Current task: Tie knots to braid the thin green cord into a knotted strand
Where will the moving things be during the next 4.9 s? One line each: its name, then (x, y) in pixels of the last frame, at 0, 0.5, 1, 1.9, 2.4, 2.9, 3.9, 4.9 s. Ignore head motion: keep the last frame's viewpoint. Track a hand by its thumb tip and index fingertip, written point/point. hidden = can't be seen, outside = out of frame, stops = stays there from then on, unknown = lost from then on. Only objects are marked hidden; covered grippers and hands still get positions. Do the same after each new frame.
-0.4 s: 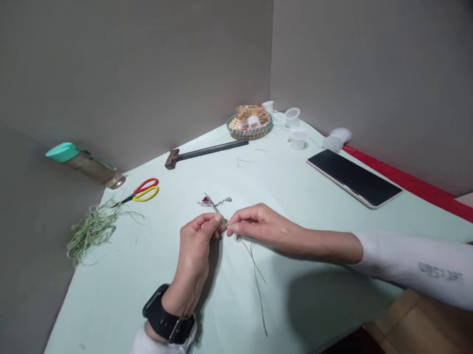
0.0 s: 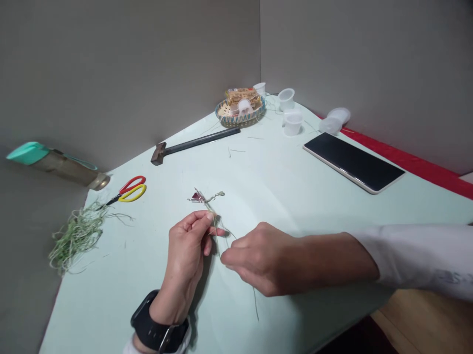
thin green cord: (216, 232) (213, 226) (211, 225) (210, 221) (210, 221) (210, 220) (211, 216) (209, 214)
right hand: (242, 267)/(242, 275) (254, 255)/(269, 259) (240, 204)/(229, 202) (216, 215)/(222, 221) (217, 214)/(224, 221) (218, 209)/(222, 216) (233, 220)/(233, 224) (219, 217)/(221, 225)

